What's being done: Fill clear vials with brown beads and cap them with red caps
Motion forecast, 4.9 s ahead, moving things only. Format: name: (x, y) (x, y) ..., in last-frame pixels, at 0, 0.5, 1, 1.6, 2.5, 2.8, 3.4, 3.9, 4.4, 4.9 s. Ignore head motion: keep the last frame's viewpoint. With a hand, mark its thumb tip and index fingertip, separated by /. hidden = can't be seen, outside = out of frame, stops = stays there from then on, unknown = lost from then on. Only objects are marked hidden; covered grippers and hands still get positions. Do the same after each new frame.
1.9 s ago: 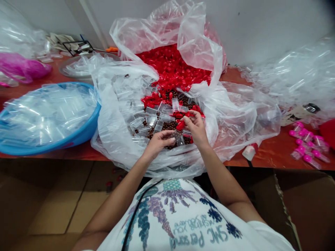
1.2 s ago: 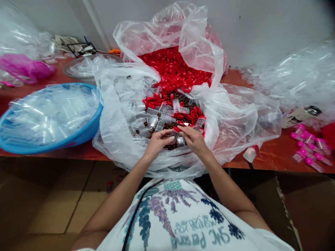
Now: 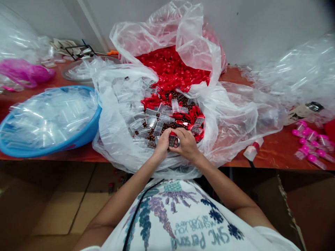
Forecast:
clear vial with brown beads: (173, 141) (171, 140) (171, 141) (171, 141) (177, 142) (180, 144) (184, 134) (184, 133) hidden hidden
red cap: (173, 134) (171, 132) (173, 132) (172, 133) (179, 134) (181, 137) (184, 126) hidden hidden hidden
red-capped vial of beads: (198, 125) (198, 125) (198, 125) (198, 125) (198, 125) (198, 125) (198, 122) (186, 123) hidden hidden
left hand: (171, 128)/(175, 133) (168, 125)/(173, 132) (168, 125)/(175, 125) (171, 126)/(175, 134) (178, 125)/(185, 135) (181, 129)/(186, 135) (181, 116)/(189, 125) (194, 124)/(188, 121) unknown
right hand: (170, 145)/(171, 130) (169, 144)/(168, 128) (172, 142)/(176, 128) (168, 147)/(171, 129) (176, 149)/(180, 130) (175, 151)/(179, 132) (197, 123)/(196, 116) (189, 131)/(188, 118) (184, 137)/(179, 134) (188, 143)/(181, 145)

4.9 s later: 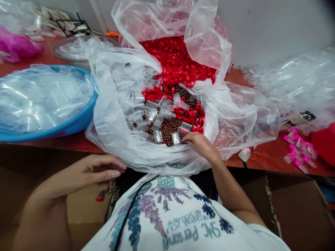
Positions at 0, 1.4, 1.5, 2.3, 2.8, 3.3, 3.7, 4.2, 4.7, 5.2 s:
clear vial with brown beads: hidden (182, 129) (182, 128) (182, 132) (175, 129) (171, 129) (176, 132) stops
red cap: hidden hidden hidden hidden hidden (200, 126) (184, 123) (188, 125) (178, 124) (177, 122)
left hand: (121, 173)/(125, 170) (186, 131)/(184, 127) (184, 131)/(183, 126) (185, 136)/(185, 131) (176, 133)/(177, 126) (174, 133)/(173, 125) (179, 135)/(179, 128) (178, 135)/(179, 128) (176, 131)/(176, 126) (173, 124)/(176, 125)
right hand: (188, 140)/(181, 141) (199, 128)/(194, 121) (199, 127)/(193, 120) (195, 122)/(189, 120) (189, 130)/(188, 128) (198, 126)/(197, 124) (186, 128)/(185, 122) (184, 127)/(187, 123) (184, 130)/(177, 122) (172, 138)/(176, 121)

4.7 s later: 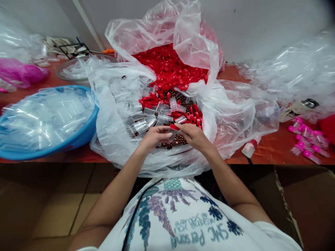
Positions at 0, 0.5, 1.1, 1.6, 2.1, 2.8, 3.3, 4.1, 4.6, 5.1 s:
clear vial with brown beads: (171, 133) (173, 133) (170, 138) (169, 137) (155, 133) (158, 138) (165, 139) (168, 139) (168, 144) (204, 114)
red cap: (174, 128) (174, 125) (170, 130) (169, 129) (154, 125) (158, 130) (166, 132) (168, 131) (168, 138) (179, 128)
left hand: (173, 135)/(174, 129) (169, 128)/(174, 128) (169, 124)/(173, 132) (168, 123)/(175, 125) (148, 119)/(161, 120) (155, 125)/(165, 123) (163, 126)/(172, 128) (160, 122)/(174, 127) (168, 131)/(172, 135) (184, 132)/(185, 129)
right hand: (181, 132)/(174, 125) (170, 141)/(173, 124) (171, 143)/(170, 128) (168, 143)/(167, 126) (171, 144)/(169, 144) (170, 146)/(167, 147) (173, 126)/(170, 126) (166, 144)/(169, 125) (166, 150)/(166, 133) (199, 120)/(202, 107)

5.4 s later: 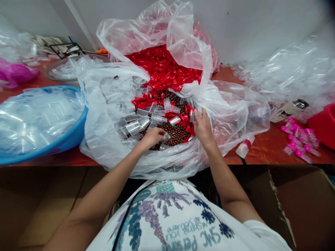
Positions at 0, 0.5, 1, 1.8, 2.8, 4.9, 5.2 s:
clear vial with brown beads: (193, 116) (189, 122) (189, 122) hidden hidden hidden hidden
red cap: (178, 124) (187, 116) (187, 116) hidden hidden hidden hidden
clear vial with brown beads: (166, 137) (179, 130) (175, 129) (167, 134) (169, 136) (162, 142) (161, 143)
red cap: hidden hidden hidden (170, 117) (176, 125) hidden (161, 135)
left hand: (168, 139)/(169, 135) (183, 132)/(182, 131) (176, 131)/(173, 127) (166, 135)/(165, 129) (167, 137)/(168, 130) (160, 134)/(163, 126) (153, 128)/(166, 129)
right hand: (197, 122)/(194, 110) (201, 126)/(195, 114) (199, 125)/(192, 114) (175, 120)/(172, 114) (174, 127)/(175, 124) unknown

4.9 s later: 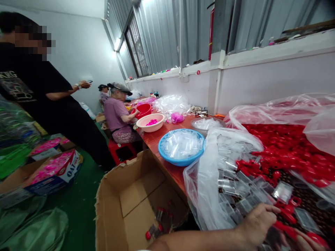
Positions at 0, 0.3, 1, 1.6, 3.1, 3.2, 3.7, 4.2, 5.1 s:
clear vial with brown beads: (273, 236) (277, 238) outside outside hidden hidden hidden hidden hidden
red cap: hidden (280, 225) (282, 243) (284, 242) hidden hidden hidden hidden hidden
left hand: (276, 221)/(280, 214) (272, 207)/(290, 224) (283, 230)/(292, 235) (289, 234)/(295, 238) (297, 242)/(301, 245) (292, 232)/(292, 232) (269, 226)/(274, 224) (263, 210)/(270, 204) (284, 221)/(286, 214)

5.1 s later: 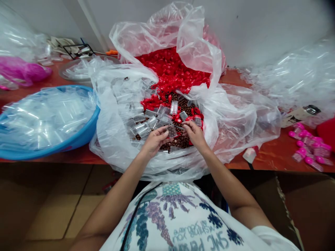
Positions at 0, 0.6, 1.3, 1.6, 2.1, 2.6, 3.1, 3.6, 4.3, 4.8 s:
clear vial with brown beads: (171, 132) (167, 133) (167, 135) (169, 137) (170, 139) (171, 140) (171, 145) (170, 145) (170, 138) (165, 139)
red cap: hidden (176, 119) (178, 121) (170, 128) (170, 130) (172, 131) (167, 136) (171, 138) (170, 130) (162, 130)
left hand: (170, 133)/(172, 127) (169, 136)/(169, 127) (168, 136)/(170, 130) (173, 138)/(175, 132) (174, 141)/(177, 135) (172, 136)/(174, 133) (163, 125)/(179, 129) (172, 132)/(176, 128) (168, 125)/(175, 126) (173, 131)/(167, 128)
right hand: (184, 127)/(181, 124) (178, 123)/(177, 121) (177, 125)/(175, 119) (176, 132)/(172, 126) (177, 135)/(171, 131) (169, 147)/(172, 127) (172, 150)/(170, 135) (170, 151)/(172, 133) (191, 124)/(196, 117) (177, 134)/(177, 128)

